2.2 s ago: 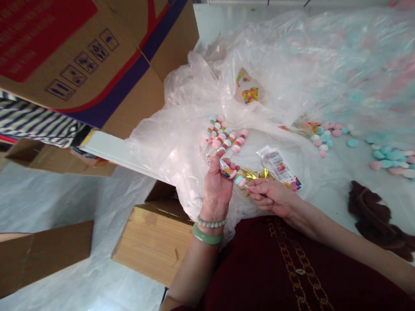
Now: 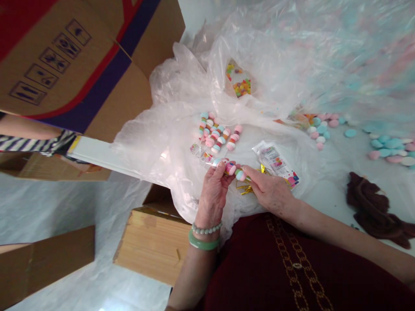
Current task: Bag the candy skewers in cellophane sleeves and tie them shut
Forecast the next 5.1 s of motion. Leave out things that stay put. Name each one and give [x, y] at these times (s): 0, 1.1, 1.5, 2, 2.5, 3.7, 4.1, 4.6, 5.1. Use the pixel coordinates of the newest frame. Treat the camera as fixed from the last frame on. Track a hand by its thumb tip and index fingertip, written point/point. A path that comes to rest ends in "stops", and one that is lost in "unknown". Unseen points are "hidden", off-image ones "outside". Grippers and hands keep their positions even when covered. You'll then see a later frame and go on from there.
blue, pink and white candy skewer: [231, 169] [234, 165] [232, 169] [234, 167] [231, 169] [228, 162] [225, 156] [229, 163] [223, 165]
printed cellophane sleeve: [210, 158] [219, 154] [221, 159] [218, 157] [219, 161] [224, 159] [222, 154] [226, 160] [220, 164]
left hand: [225, 162]/[229, 163] [243, 164]/[243, 163] [217, 154]/[226, 150] [226, 156]/[231, 156] [214, 155]/[220, 156] [233, 161]/[239, 163] [243, 165]/[240, 163] [243, 169]/[247, 167] [245, 163]/[249, 162]
right hand: [252, 182]/[241, 170] [245, 179]/[248, 181] [244, 181]/[245, 180] [247, 178]/[244, 179] [245, 181]/[242, 184] [245, 176]/[244, 181] [254, 176]/[248, 173] [253, 178]/[244, 179] [243, 172]/[244, 179]

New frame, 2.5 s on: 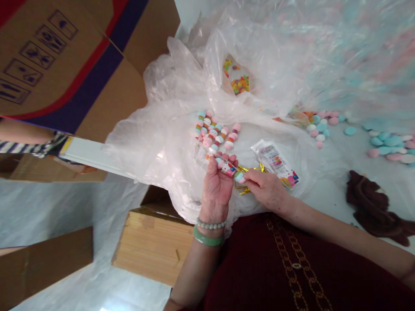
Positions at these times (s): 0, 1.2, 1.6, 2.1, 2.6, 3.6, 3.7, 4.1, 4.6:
blue, pink and white candy skewer: [230, 169] [227, 162] [223, 156] [228, 163] [221, 166] [217, 159] [218, 158] [243, 154] [244, 154]
printed cellophane sleeve: [217, 162] [222, 159] [220, 154] [224, 160] [218, 165] [217, 157] [218, 156] [243, 154] [244, 154]
left hand: [212, 155]/[219, 156] [231, 161]/[238, 163] [242, 165]/[238, 163] [242, 170]/[247, 167] [244, 163]/[248, 162] [218, 169]/[220, 175] [220, 170]/[221, 174] [243, 171]/[240, 178] [244, 169]/[241, 181]
right hand: [245, 181]/[242, 185] [244, 176]/[244, 181] [253, 176]/[247, 172] [253, 178]/[244, 180] [242, 172]/[243, 179] [250, 169]/[250, 174] [249, 169]/[249, 174] [249, 170]/[247, 175] [249, 174]/[248, 179]

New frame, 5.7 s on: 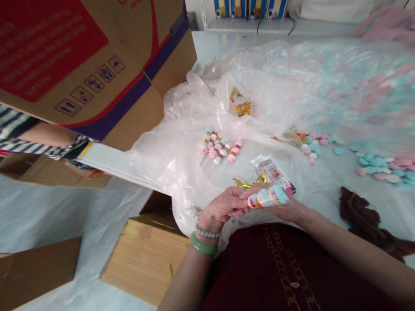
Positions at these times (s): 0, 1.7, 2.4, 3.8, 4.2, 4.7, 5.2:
blue, pink and white candy skewer: [265, 199] [159, 217] hidden hidden hidden hidden hidden
printed cellophane sleeve: [266, 198] [161, 219] hidden hidden hidden hidden hidden
pink and white candy skewer: [235, 151] [235, 151] [235, 151] [235, 151] [238, 152] [252, 160] [255, 174]
printed cellophane sleeve: [275, 175] [277, 179] [247, 183] [214, 180] [207, 178] [213, 171] [222, 169]
gold twist tie: [246, 203] [151, 199] hidden hidden hidden hidden hidden
left hand: [253, 201]/[250, 207] [162, 208]/[154, 207] [253, 180]/[254, 183] [212, 175]/[214, 178] [207, 175]/[207, 177] [208, 171]/[211, 171] [216, 167]/[219, 166]
right hand: [251, 204]/[250, 200] [283, 175]/[286, 175] [251, 178]/[253, 182] [229, 173]/[231, 182] [237, 170]/[236, 173] [271, 172]/[271, 174] [279, 189]/[278, 194]

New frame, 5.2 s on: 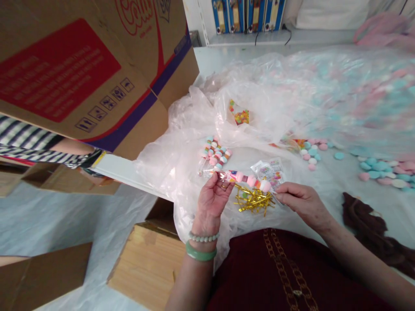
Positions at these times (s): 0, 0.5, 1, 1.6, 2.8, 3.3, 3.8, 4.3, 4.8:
pink and white candy skewer: [252, 181] [248, 183] [244, 186] [241, 187] [231, 187] [230, 186] stops
left hand: [216, 174]/[218, 174] [218, 176]/[221, 177] [221, 176]/[224, 179] [228, 178]/[230, 177] [226, 175]/[229, 172] [226, 174]/[230, 174] [228, 175]/[232, 177] [227, 176]/[228, 175] [222, 173]/[230, 173]
right hand: [276, 196]/[276, 201] [272, 194]/[271, 196] [268, 197]/[268, 200] [262, 198]/[262, 202] [248, 198]/[250, 202] [247, 202]/[249, 209] [245, 199]/[248, 205] [245, 201]/[246, 202] [241, 205]/[241, 206]

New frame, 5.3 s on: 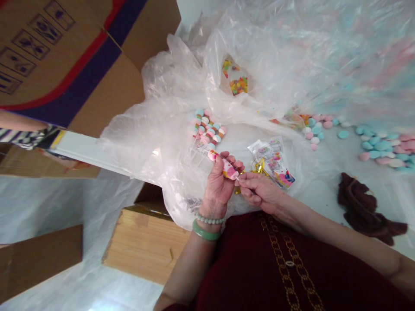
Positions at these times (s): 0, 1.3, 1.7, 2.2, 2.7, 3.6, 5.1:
pink and white candy skewer: [224, 165] [227, 161] [227, 164] [229, 165] [230, 160] [216, 166] [215, 160]
printed cellophane sleeve: [217, 160] [218, 154] [219, 160] [221, 159] [225, 155] [212, 163] [214, 159]
left hand: [220, 156]/[227, 156] [225, 159]/[226, 154] [222, 158]/[222, 162] [229, 162]/[229, 161] [236, 162]/[235, 163] [206, 151]/[212, 153] [234, 159]/[241, 167]
right hand: [237, 183]/[238, 184] [246, 172]/[248, 174] [246, 175]/[249, 176] [240, 172]/[248, 182] [244, 170]/[246, 180] [242, 177]/[242, 183] [241, 185]/[233, 178]

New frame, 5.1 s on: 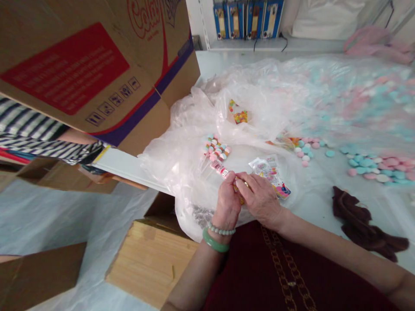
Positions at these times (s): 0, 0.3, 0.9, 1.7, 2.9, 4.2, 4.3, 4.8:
pink and white candy skewer: [222, 170] [226, 169] [243, 164] [228, 166] [242, 166] [235, 195] [220, 216] hidden
printed cellophane sleeve: [220, 169] [224, 168] [244, 162] [228, 165] [242, 164] [235, 195] [220, 216] [225, 218]
gold twist tie: hidden hidden hidden hidden [237, 177] [235, 180] [226, 199] [228, 215]
left hand: [237, 170]/[242, 176] [248, 175]/[249, 172] [243, 175]/[245, 184] [230, 178]/[231, 182] [239, 178]/[237, 189] [223, 177]/[235, 186] [224, 189]/[236, 201] [210, 223]/[220, 212]
right hand: [242, 190]/[235, 185] [245, 181]/[246, 187] [238, 168]/[241, 166] [253, 174]/[252, 176] [240, 182]/[243, 187] [233, 182]/[238, 189] [231, 196]/[237, 199] [235, 214]/[237, 215]

